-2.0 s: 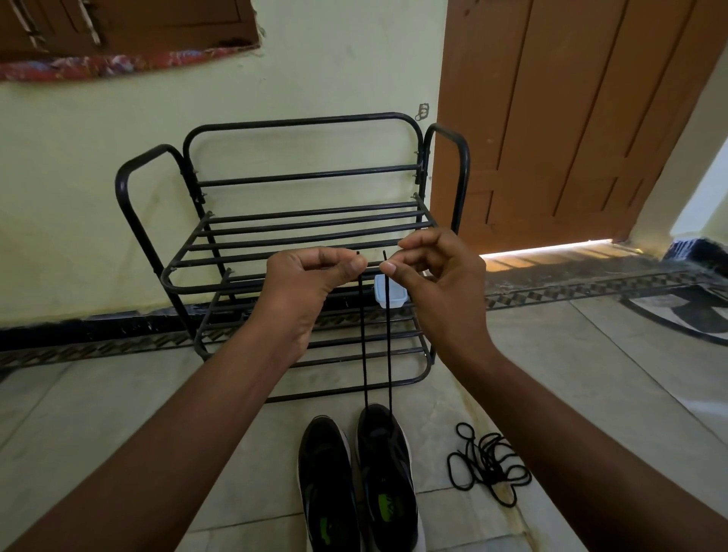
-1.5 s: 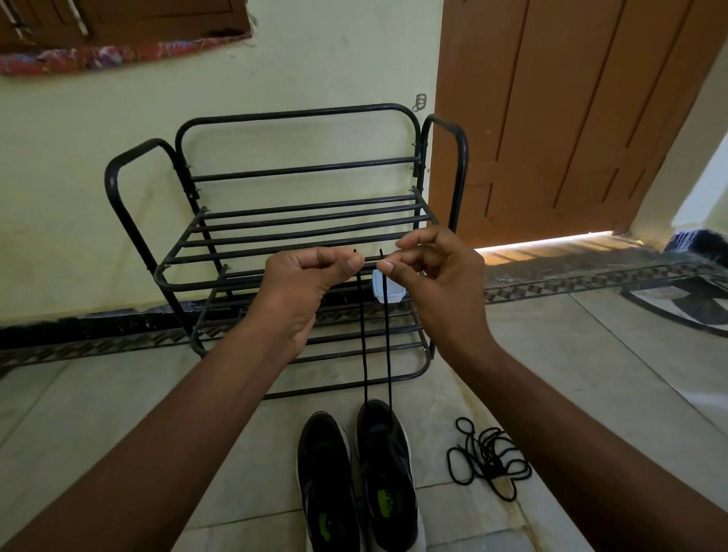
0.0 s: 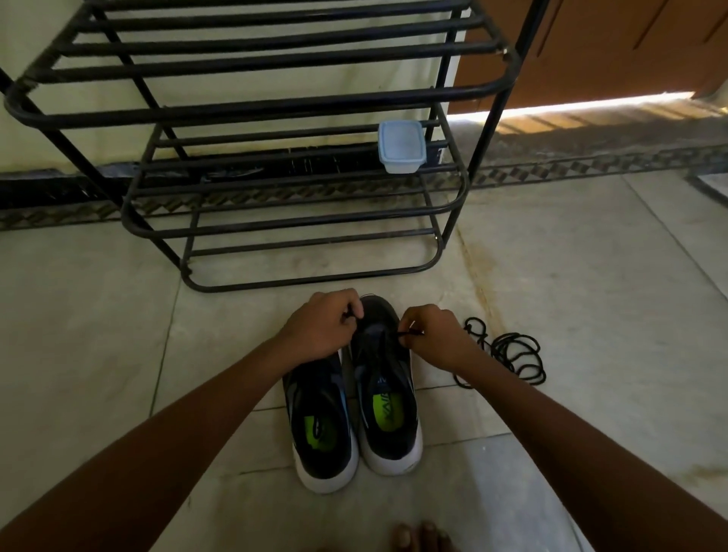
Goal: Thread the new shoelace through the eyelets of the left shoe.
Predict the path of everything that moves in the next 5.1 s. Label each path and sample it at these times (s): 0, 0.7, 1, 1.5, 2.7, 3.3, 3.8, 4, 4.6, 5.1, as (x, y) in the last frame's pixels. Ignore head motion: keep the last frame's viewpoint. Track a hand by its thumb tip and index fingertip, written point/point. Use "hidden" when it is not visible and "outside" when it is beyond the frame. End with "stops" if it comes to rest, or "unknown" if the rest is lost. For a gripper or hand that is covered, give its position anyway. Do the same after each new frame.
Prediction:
black shoelace: (387, 331) (413, 352) (404, 342) (405, 341) (401, 352) (373, 349) (372, 345) (368, 347) stops
left hand: (350, 320)/(361, 317) (408, 399)/(414, 405) (379, 419)/(385, 421) (373, 377)/(363, 371) (385, 353)/(365, 345) (354, 356)/(357, 349) (349, 351)/(354, 345) (349, 352)/(355, 348) (347, 346)/(361, 347) (347, 342)/(358, 345)
right hand: (405, 339)/(402, 337) (413, 320)/(411, 321) (411, 318)/(409, 317) (407, 323)/(403, 320) (398, 336)/(395, 335) (382, 332)/(381, 336) (390, 340)/(378, 332) (385, 343)/(374, 342) (378, 347)/(372, 349) (376, 354)/(380, 342)

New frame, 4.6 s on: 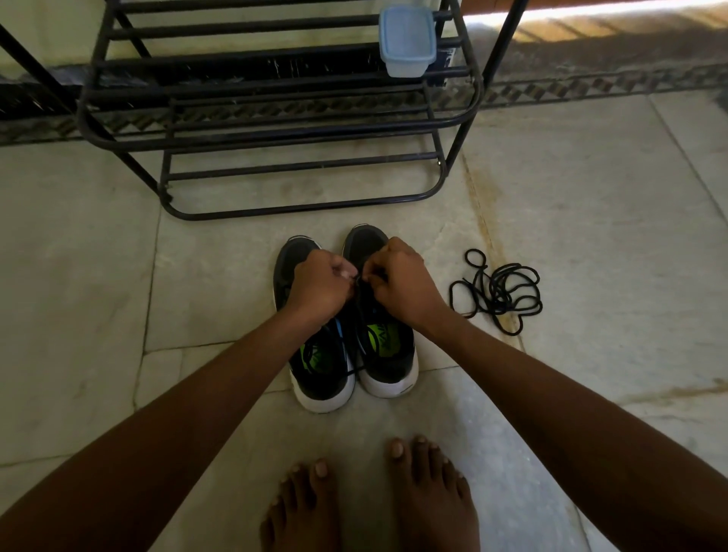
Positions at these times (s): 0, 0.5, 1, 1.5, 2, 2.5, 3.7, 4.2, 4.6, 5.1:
black shoelace: (359, 280) (361, 279) (341, 259) (342, 248) (345, 296) (353, 309) (341, 263) (345, 232) (379, 234) (362, 233)
left hand: (343, 275)/(358, 276) (343, 271)/(355, 274) (298, 211)/(303, 204) (309, 201)/(316, 222) (339, 268)/(329, 250) (345, 332)/(326, 343) (329, 224)/(329, 230) (348, 176)/(350, 179) (302, 200)/(308, 200) (317, 234)/(322, 259)
right hand: (375, 277)/(369, 279) (373, 283)/(377, 272) (373, 305)/(391, 307) (373, 306)/(390, 306) (373, 305)/(391, 306) (383, 296)/(393, 305) (376, 302)/(390, 301) (369, 232)/(376, 229) (398, 199)/(406, 191) (406, 245)/(406, 228)

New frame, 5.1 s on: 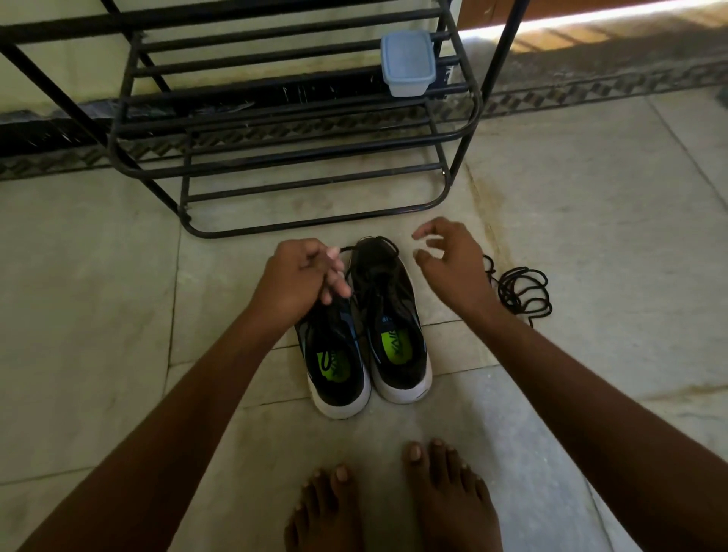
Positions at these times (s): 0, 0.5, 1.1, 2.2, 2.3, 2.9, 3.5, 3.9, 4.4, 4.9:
black shoelace: (373, 245) (382, 249) (383, 258) (386, 263) (386, 263) (386, 263) (389, 264) (415, 273) (428, 269) (409, 267)
left hand: (331, 248)/(336, 271) (369, 243)/(371, 259) (381, 279)/(374, 276) (386, 279)/(380, 288) (387, 278)/(384, 286) (388, 279)/(384, 279) (391, 280)/(385, 279) (392, 291)/(386, 277) (387, 292)/(375, 276) (387, 293)/(376, 277)
right hand: (415, 254)/(415, 238) (393, 317)/(396, 290) (405, 286)/(401, 282) (409, 289)/(401, 283) (409, 289)/(401, 282) (410, 288)/(402, 282) (410, 278)/(406, 286) (443, 233)/(442, 229) (458, 209)/(455, 221) (418, 250)/(446, 263)

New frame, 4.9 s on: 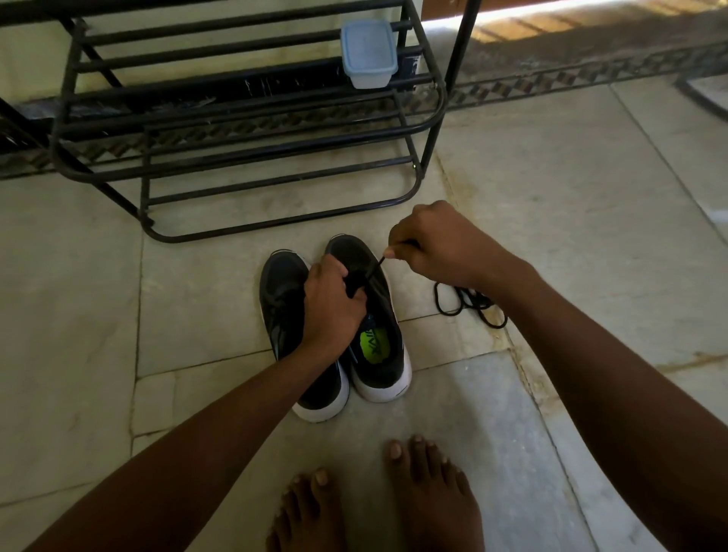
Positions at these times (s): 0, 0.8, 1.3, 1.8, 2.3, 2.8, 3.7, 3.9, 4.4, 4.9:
black shoelace: (379, 264) (380, 266) (375, 264) (375, 242) (378, 258) (392, 263) (362, 262) (359, 265) (360, 268) (356, 273)
left hand: (361, 291)/(348, 275) (330, 301)/(332, 291) (368, 289)/(371, 245) (345, 223)/(354, 228) (355, 254)/(340, 241) (366, 310)/(351, 276) (334, 303)/(337, 296) (334, 304)/(338, 296) (331, 293)/(340, 293) (334, 295)/(343, 299)
right hand: (386, 247)/(415, 258) (389, 262)/(392, 266) (382, 257)/(387, 258) (406, 280)/(403, 290) (406, 281)/(416, 298) (393, 284)/(391, 274) (349, 288)/(354, 282) (346, 293)/(351, 284) (355, 289)/(351, 279) (358, 292)/(351, 283)

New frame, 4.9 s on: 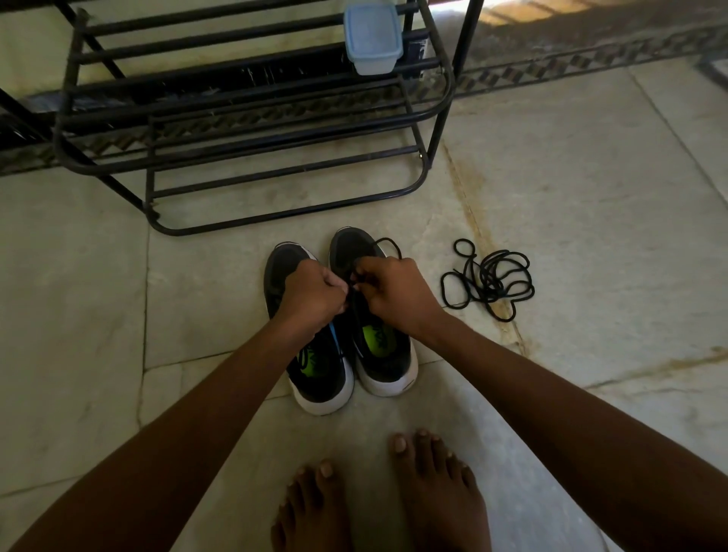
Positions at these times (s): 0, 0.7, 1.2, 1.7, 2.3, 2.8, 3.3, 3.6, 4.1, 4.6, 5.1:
black shoelace: (361, 265) (331, 281) (314, 271) (347, 301) (346, 294) (332, 262) (351, 244) (362, 229) (360, 227) (358, 261) (364, 266)
left hand: (338, 288)/(347, 292) (323, 234)/(321, 227) (286, 186)/(301, 222) (346, 311)/(335, 327) (330, 299)/(341, 261) (320, 239)/(326, 230) (349, 224)/(352, 214) (310, 227)/(317, 219) (296, 274)/(288, 286) (351, 269)/(350, 279) (350, 277)/(348, 266)
right hand: (362, 284)/(356, 275) (380, 306)/(382, 276) (381, 303)/(382, 278) (383, 303)/(379, 277) (386, 304)/(381, 279) (384, 307)/(380, 282) (371, 278)/(368, 237) (387, 228)/(385, 218) (396, 239)/(395, 230) (373, 313)/(377, 290) (380, 287)/(379, 288)

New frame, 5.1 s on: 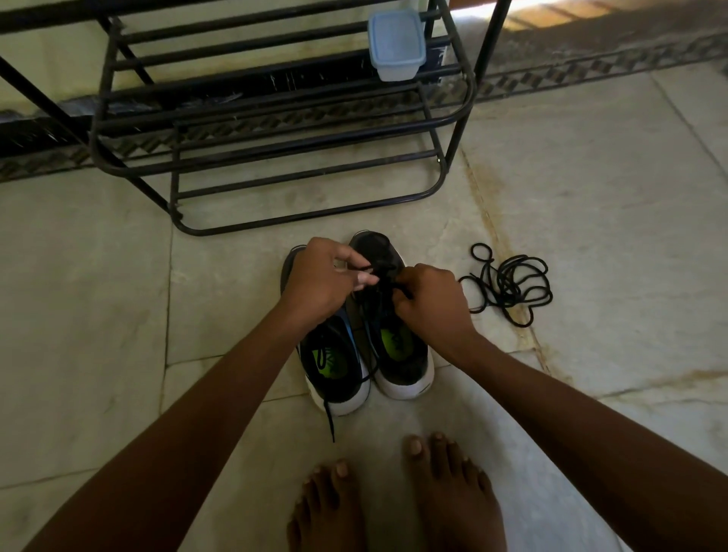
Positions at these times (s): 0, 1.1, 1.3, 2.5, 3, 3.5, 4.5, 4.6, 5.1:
black shoelace: (383, 269) (396, 276) (397, 274) (403, 274) (403, 277) (399, 277) (407, 287) (402, 268) (414, 281)
left hand: (370, 279)/(368, 268) (392, 279)/(390, 276) (392, 281)/(389, 273) (390, 286)/(397, 274) (386, 288)/(391, 283) (384, 288)/(389, 284) (385, 294)/(371, 293) (384, 295)/(370, 291) (386, 293)/(370, 278)
right hand: (398, 290)/(396, 290) (407, 294)/(410, 283) (406, 296)/(411, 283) (418, 283)/(405, 284) (413, 285)/(402, 286) (407, 286)/(407, 291) (415, 286)/(418, 282) (417, 256)/(418, 261) (415, 293)/(407, 284)

